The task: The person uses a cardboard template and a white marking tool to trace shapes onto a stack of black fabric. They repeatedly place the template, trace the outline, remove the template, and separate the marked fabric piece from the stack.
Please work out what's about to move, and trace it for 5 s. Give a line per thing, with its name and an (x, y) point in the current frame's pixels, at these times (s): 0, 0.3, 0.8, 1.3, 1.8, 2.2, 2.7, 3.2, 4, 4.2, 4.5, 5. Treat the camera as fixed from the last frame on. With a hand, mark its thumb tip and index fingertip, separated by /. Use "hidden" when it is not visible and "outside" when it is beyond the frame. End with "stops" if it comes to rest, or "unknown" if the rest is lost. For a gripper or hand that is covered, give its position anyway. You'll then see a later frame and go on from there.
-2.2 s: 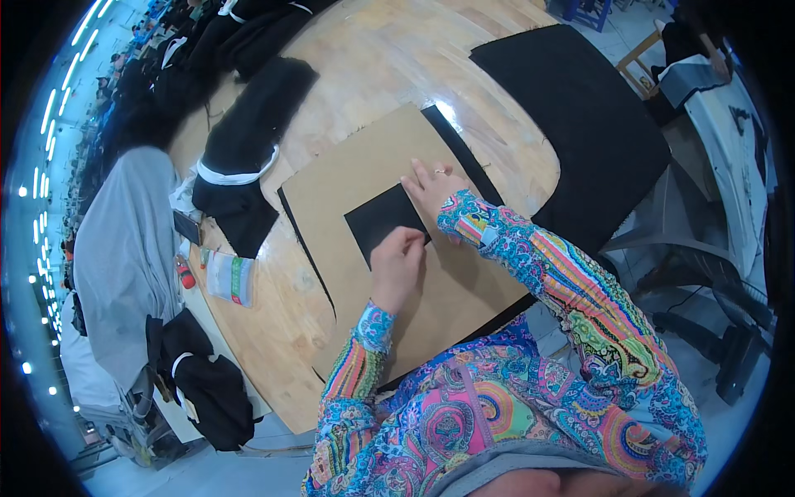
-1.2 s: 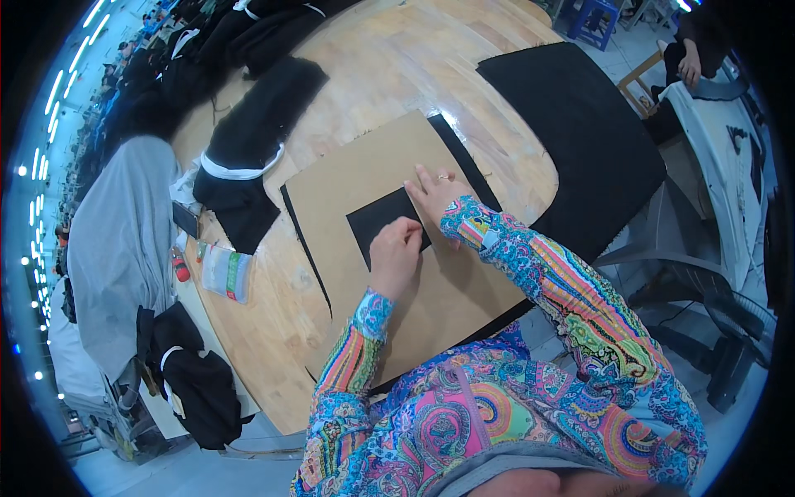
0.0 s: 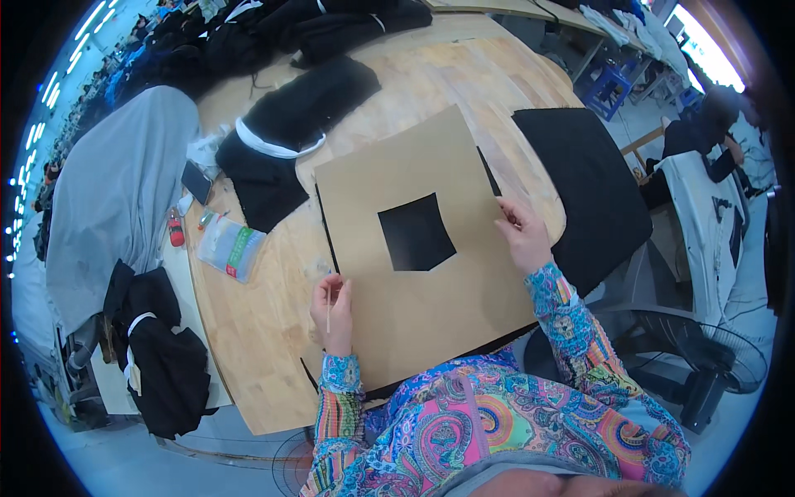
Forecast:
brown cardboard template with pocket cutout: (420, 258) (326, 250) (249, 289) (265, 290) (277, 278) stops
thin white marking pen: (329, 308) (240, 334) (209, 362) (245, 344) (385, 365) (357, 380) (323, 358) (226, 305) (547, 215) (562, 215) (565, 279) (559, 277)
black fabric panel: (416, 236) (416, 236) (416, 236) (416, 236) (416, 236) (429, 266) (444, 248) (626, 285) (603, 117) (598, 163) (598, 193) (600, 193)
left hand: (348, 282)/(341, 278) (254, 315)/(245, 314) (200, 344)/(195, 345) (242, 322)/(238, 314) (391, 389)/(394, 380) (374, 379)/(370, 374) (353, 354)/(345, 351) (272, 339)/(248, 338) (557, 171)/(567, 167) (559, 233)/(566, 230) (563, 282)/(568, 281) (558, 297)/(561, 290)
right hand: (496, 223)/(494, 199) (498, 299)/(486, 274) (548, 431)/(541, 434) (571, 416)/(568, 416) (525, 315)/(525, 305) (494, 346)/(489, 328) (500, 317)/(497, 309) (673, 278)/(678, 270) (667, 112)/(660, 106) (650, 171)/(645, 167) (647, 212)/(642, 208) (610, 178)/(611, 172)

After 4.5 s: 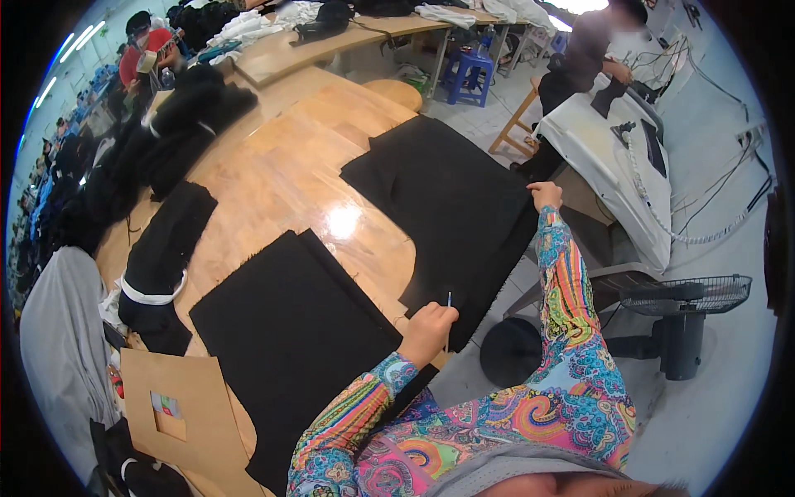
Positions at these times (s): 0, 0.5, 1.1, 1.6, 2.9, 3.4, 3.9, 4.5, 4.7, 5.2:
brown cardboard template with pocket cutout: (186, 420) (186, 420) (186, 420) (186, 420) (190, 415) (136, 433) (246, 369) (290, 368) (293, 366) (295, 360)
thin white marking pen: (448, 318) (433, 325) (245, 459) (205, 465) hidden outside (179, 469) (226, 401) (217, 364) (290, 262)
left hand: (449, 320)/(452, 319) (442, 344)/(440, 338) (251, 451)/(253, 452) (202, 451)/(189, 455) (178, 453)/(175, 458) (119, 489)/(124, 496) (176, 413)/(173, 416) (235, 386)/(227, 386) (227, 358)/(215, 351) (296, 254)/(289, 247)
right hand: (534, 189)/(528, 187) (476, 178)/(476, 170) (341, 201)/(341, 197) (346, 420)/(322, 386) (351, 409)/(340, 370) (339, 404)/(329, 363) (370, 316)/(358, 306) (393, 354)/(384, 332) (396, 360)/(386, 334) (396, 362)/(386, 337)

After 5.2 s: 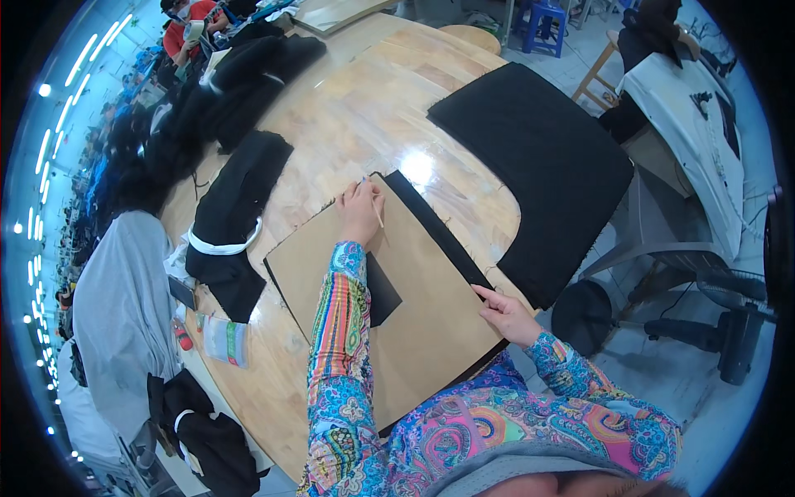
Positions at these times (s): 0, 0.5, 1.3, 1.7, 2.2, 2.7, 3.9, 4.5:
thin white marking pen: (375, 206) (372, 208) (370, 208) (371, 208) (377, 209) (386, 207) (351, 257) (349, 254)
left hand: (382, 198)/(374, 191) (379, 197)/(372, 189) (378, 195)/(372, 193) (378, 195)/(372, 193) (380, 195)/(374, 191) (385, 193)/(380, 190) (368, 251)/(368, 248) (366, 250)/(364, 248)
right hand: (481, 315)/(472, 287) (476, 314)/(469, 287) (495, 329)/(503, 306) (497, 326)/(501, 305) (499, 325)/(495, 311) (455, 300)/(446, 271) (404, 267)/(387, 247) (401, 269)/(386, 248)

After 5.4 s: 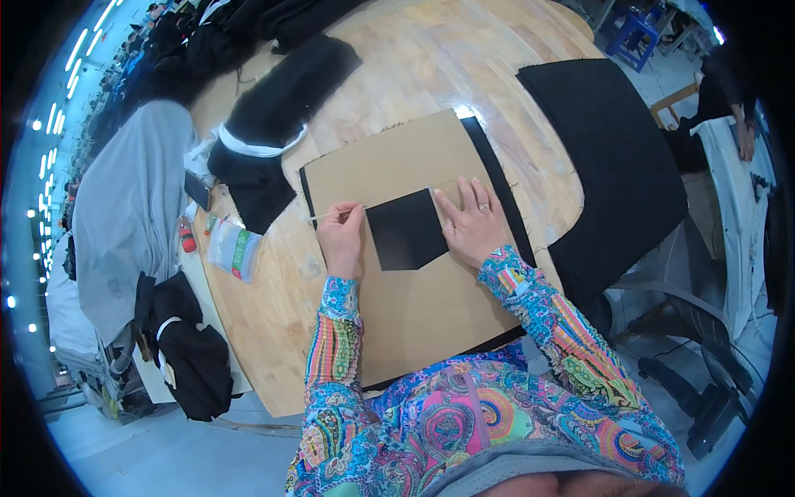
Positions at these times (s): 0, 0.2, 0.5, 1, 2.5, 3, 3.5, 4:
thin white marking pen: (333, 214) (333, 217) (336, 218) (334, 218) (340, 222) (362, 254) (366, 279) (396, 276)
left hand: (359, 207)/(358, 204) (359, 209)/(357, 208) (362, 209)/(360, 207) (358, 209)/(357, 208) (360, 212)/(359, 211) (371, 242)/(368, 241) (380, 274)/(377, 271) (408, 272)/(407, 269)

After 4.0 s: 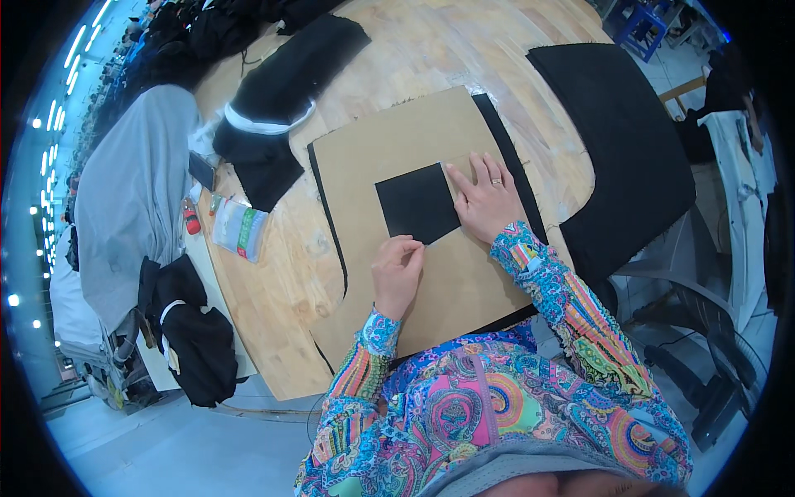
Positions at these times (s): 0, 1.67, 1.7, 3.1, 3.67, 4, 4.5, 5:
thin white marking pen: (405, 253) (441, 240) (441, 240) (415, 256) (404, 262) (398, 258) (419, 173) (424, 174)
left hand: (417, 249)/(416, 247) (450, 234)/(450, 232) (450, 234)/(450, 231) (424, 247)/(425, 244) (419, 250)/(419, 247) (419, 242)/(419, 239) (432, 167)/(431, 167) (435, 170)/(432, 169)

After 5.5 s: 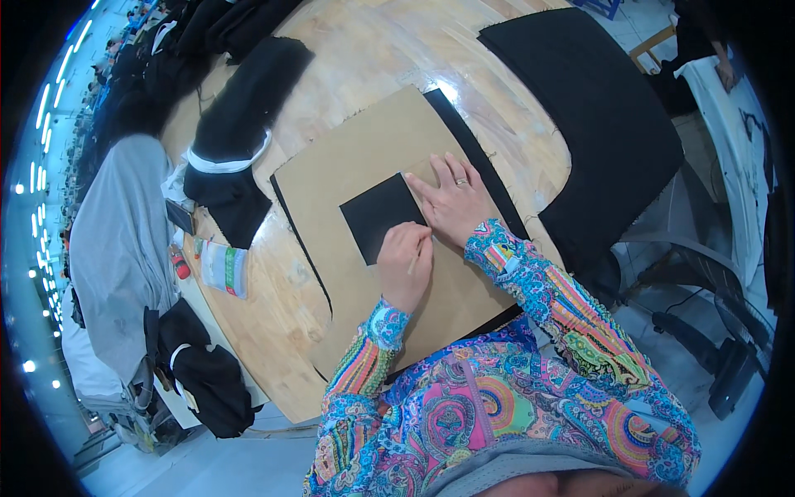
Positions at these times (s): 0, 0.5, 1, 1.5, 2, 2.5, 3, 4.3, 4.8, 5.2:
brown cardboard template with pocket cutout: (399, 241) (399, 241) (399, 241) (399, 241) (401, 240) (397, 241) (354, 258) (246, 316) stops
thin white marking pen: (416, 253) (375, 199) (388, 187) (388, 262) (336, 290) (325, 291) (285, 308) (375, 356) (327, 360) (246, 363)
black fabric panel: (383, 212) (383, 212) (383, 212) (383, 212) (383, 212) (383, 212) (383, 212) (401, 230) (399, 229) (430, 241)
left hand: (426, 237)/(425, 232) (395, 188)/(394, 186) (398, 182)/(396, 180) (403, 245)/(400, 237) (336, 270)/(327, 266) (330, 270)/(329, 272) (292, 290)/(282, 298) (385, 372)/(380, 368) (353, 355)/(344, 357) (278, 388)/(269, 389)
right hand: (427, 196)/(413, 175) (428, 197)/(414, 175) (428, 198)/(413, 174) (433, 195)/(418, 171) (477, 191)/(495, 161) (478, 207)/(479, 174) (479, 234)/(471, 218) (482, 326)/(463, 294) (486, 311)/(464, 291) (599, 260)/(578, 256)

